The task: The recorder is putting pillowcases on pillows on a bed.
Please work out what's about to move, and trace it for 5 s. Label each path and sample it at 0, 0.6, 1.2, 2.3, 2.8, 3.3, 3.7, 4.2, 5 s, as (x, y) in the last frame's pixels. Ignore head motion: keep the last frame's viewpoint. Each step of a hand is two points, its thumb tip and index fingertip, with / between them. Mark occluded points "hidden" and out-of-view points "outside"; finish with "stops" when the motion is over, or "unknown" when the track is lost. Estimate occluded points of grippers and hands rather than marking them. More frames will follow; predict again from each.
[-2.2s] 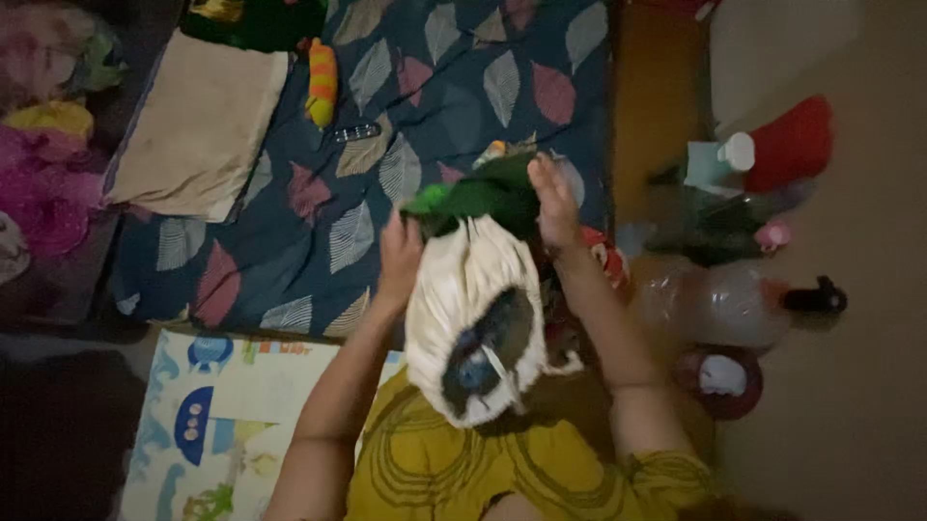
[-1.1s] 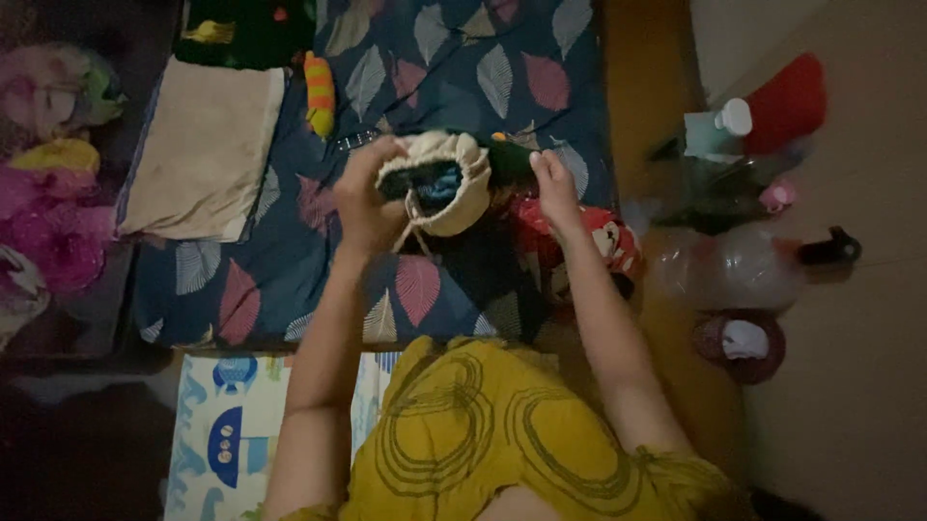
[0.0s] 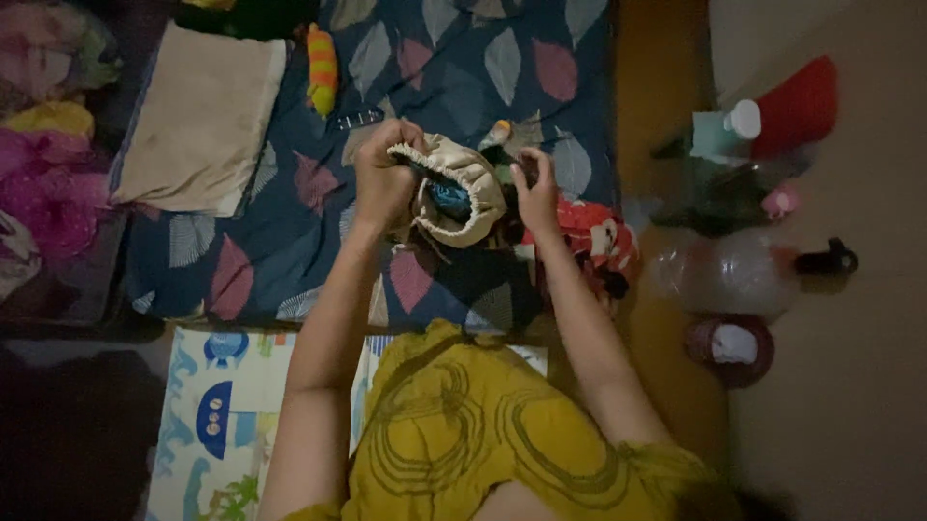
cream floral bolster pillow: (456, 195) (484, 166) (543, 155) (509, 180) (480, 155) (479, 161) (497, 161) (544, 143) (496, 148)
dark green patterned pillowcase: (504, 181) (475, 241) (485, 237) (488, 260) (475, 241) (452, 256) (447, 271) (472, 250) (475, 279)
left hand: (419, 160)/(415, 153) (440, 136)/(439, 108) (460, 197)/(449, 175) (491, 165)/(488, 144) (451, 149)/(435, 112) (463, 154)/(450, 128) (497, 174)/(467, 128) (447, 190)/(438, 190) (477, 197)/(467, 167)
right hand: (508, 169)/(518, 158) (469, 174)/(513, 135) (544, 172)/(579, 148) (549, 211)/(568, 154) (575, 194)/(571, 196) (549, 210)/(580, 179) (468, 191)/(491, 152) (523, 167)/(558, 162) (532, 182)/(549, 148)

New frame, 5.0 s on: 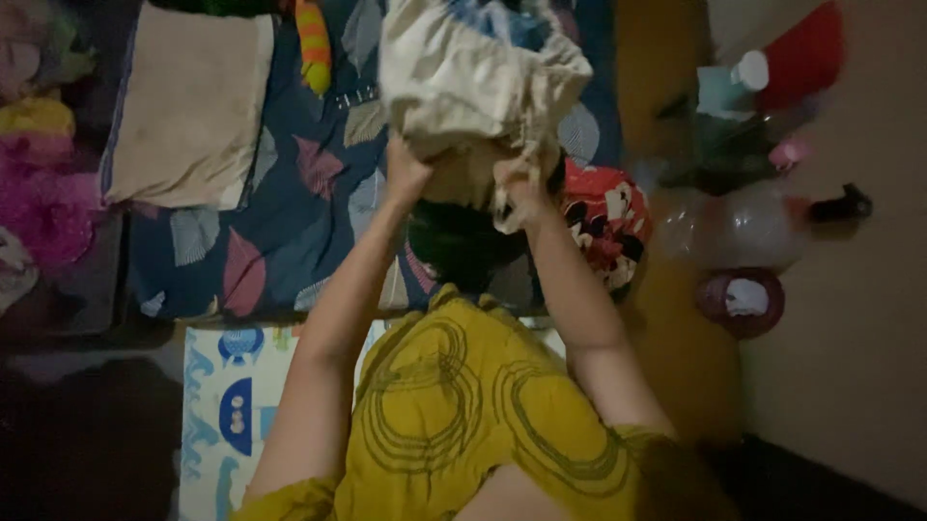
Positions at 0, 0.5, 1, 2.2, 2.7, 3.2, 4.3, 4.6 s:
cream floral bolster pillow: (475, 101) (428, 90) (440, 85) (575, 90) (456, 99) (398, 100) (470, 85) (534, 77)
dark green patterned pillowcase: (463, 243) (440, 226) (430, 237) (471, 233) (451, 241) (412, 242) (418, 220) (439, 204)
left hand: (459, 157)/(446, 125) (376, 120)/(377, 104) (402, 109)/(390, 86) (412, 179)/(405, 180) (406, 101)/(393, 83) (313, 105)/(308, 75) (428, 100)/(401, 30) (424, 100)/(399, 70)
right hand: (516, 135)/(531, 96) (548, 141)/(553, 136) (523, 170)/(541, 145) (545, 116)/(569, 93) (505, 128)/(541, 75) (516, 148)/(521, 133) (475, 130)/(499, 86) (527, 123)/(544, 93)

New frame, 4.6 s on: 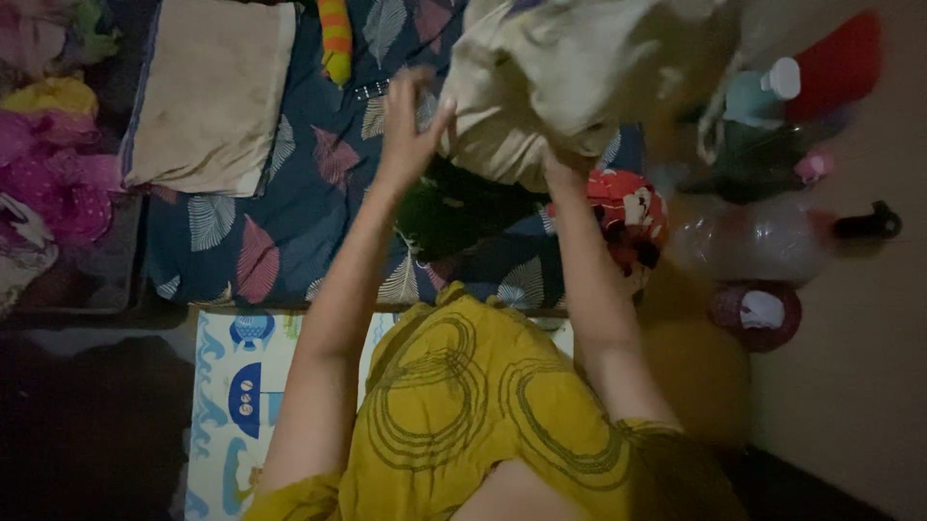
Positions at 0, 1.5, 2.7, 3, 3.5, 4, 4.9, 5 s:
cream floral bolster pillow: (558, 87) (452, 99) (482, 111) (557, 101) (622, 114) (619, 115) (541, 214) (548, 211)
dark green patterned pillowcase: (456, 210) (448, 242) (451, 233) (468, 224) (503, 243) (433, 214) (325, 122) (333, 127)
left hand: (452, 105)/(428, 75) (412, 122)/(394, 98) (452, 118)/(426, 61) (380, 81)/(390, 43) (439, 171)/(431, 152) (408, 146)/(416, 157) (382, 121)/(369, 98) (402, 135)/(381, 119)
right hand: (548, 131)/(567, 102) (562, 143)/(551, 143) (545, 130)/(570, 89) (570, 117)/(593, 80) (684, 124)/(692, 97) (722, 159)/(708, 139) (478, 187)/(493, 160) (496, 183)/(515, 162)

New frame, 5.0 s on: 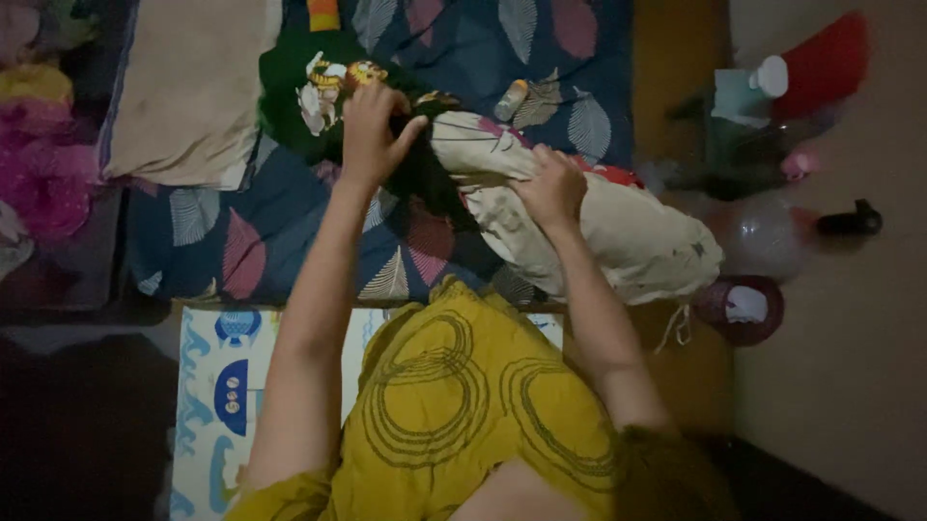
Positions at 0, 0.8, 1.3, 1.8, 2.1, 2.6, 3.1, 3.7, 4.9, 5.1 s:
cream floral bolster pillow: (565, 210) (530, 191) (524, 178) (501, 178) (484, 187) (455, 165) (466, 185) (432, 205) (479, 203) (478, 188)
dark green patterned pillowcase: (348, 113) (458, 72) (510, 43) (383, 41) (349, 44) (369, 44) (365, 52) (406, 52) (345, 85) (348, 79)
left hand: (418, 124)/(397, 106) (451, 172)/(400, 109) (376, 61)/(365, 22) (387, 79)/(380, 65) (422, 82)/(399, 63) (318, 42)/(277, 12) (386, 99)/(332, 63) (343, 103)/(284, 39) (362, 57)/(359, 30) (329, 87)/(277, 43)
right hand: (513, 177)/(533, 157) (562, 154)/(579, 112) (615, 176)/(628, 119) (453, 196)/(520, 127) (485, 158)/(497, 119) (483, 207)/(490, 186) (466, 237)/(479, 204) (519, 151)/(516, 130) (493, 215)/(536, 210) (532, 196)/(550, 183)

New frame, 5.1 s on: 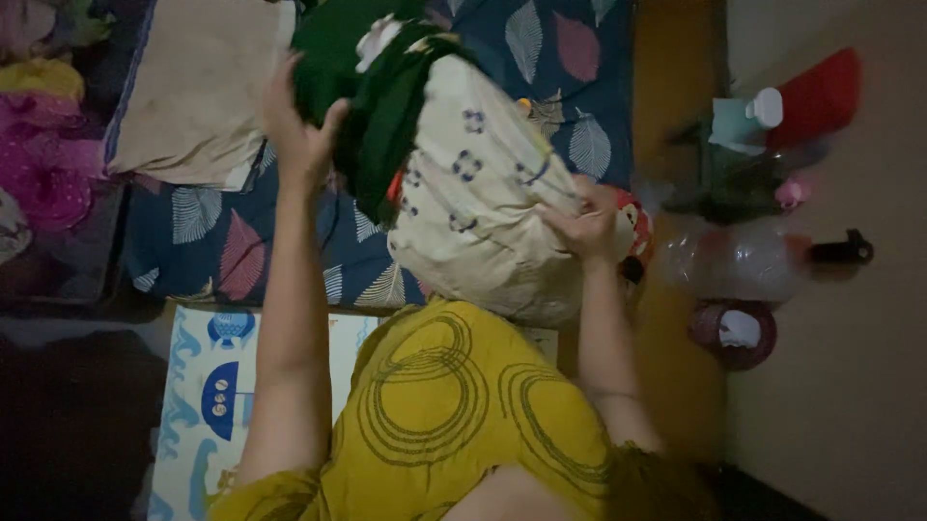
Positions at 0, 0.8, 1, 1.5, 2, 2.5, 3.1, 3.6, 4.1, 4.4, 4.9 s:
cream floral bolster pillow: (485, 203) (470, 196) (472, 200) (441, 214) (421, 208) (382, 222) (292, 265) (112, 451) (141, 460) (189, 497) outside
dark green patterned pillowcase: (362, 94) (353, 77) (349, 85) (362, 82) (235, 134) (273, 252) (179, 298) (168, 513) (182, 481) (203, 505) (278, 449)
left hand: (344, 101)/(296, 57) (427, 132)/(367, 109) (443, 139)/(396, 124) (286, 58)/(260, 53) (122, 79)/(113, 84) (290, 199)/(245, 178) (183, 283)/(169, 283) outside outside outside (269, 423)/(253, 416)
right hand: (537, 211)/(555, 199) (486, 202)/(511, 154) (429, 250)/(491, 168) (476, 244)/(473, 213) (507, 249)/(514, 214) (455, 264)/(454, 226) (396, 285)/(386, 247) (245, 394)/(214, 378) (238, 431)/(207, 407) (217, 431)/(211, 422) (412, 335)/(417, 322)

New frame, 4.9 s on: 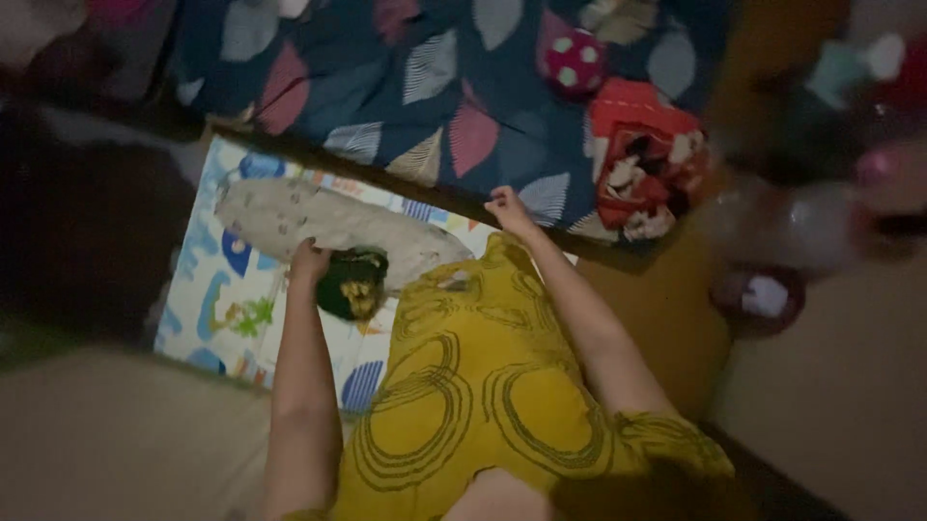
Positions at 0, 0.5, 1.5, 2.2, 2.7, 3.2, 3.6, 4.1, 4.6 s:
left hand: (331, 248)/(316, 239) (441, 208)/(424, 179) (379, 190)/(341, 171) (233, 102)/(194, 85) (139, 31)/(106, 19) (134, 3)/outside outside outside outside
right hand: (486, 205)/(493, 195) (600, 241)/(617, 235) (515, 146)/(529, 109) (373, 67)/(384, 28) (317, 13)/outside (295, 8)/outside outside outside (313, 13)/(331, 33)

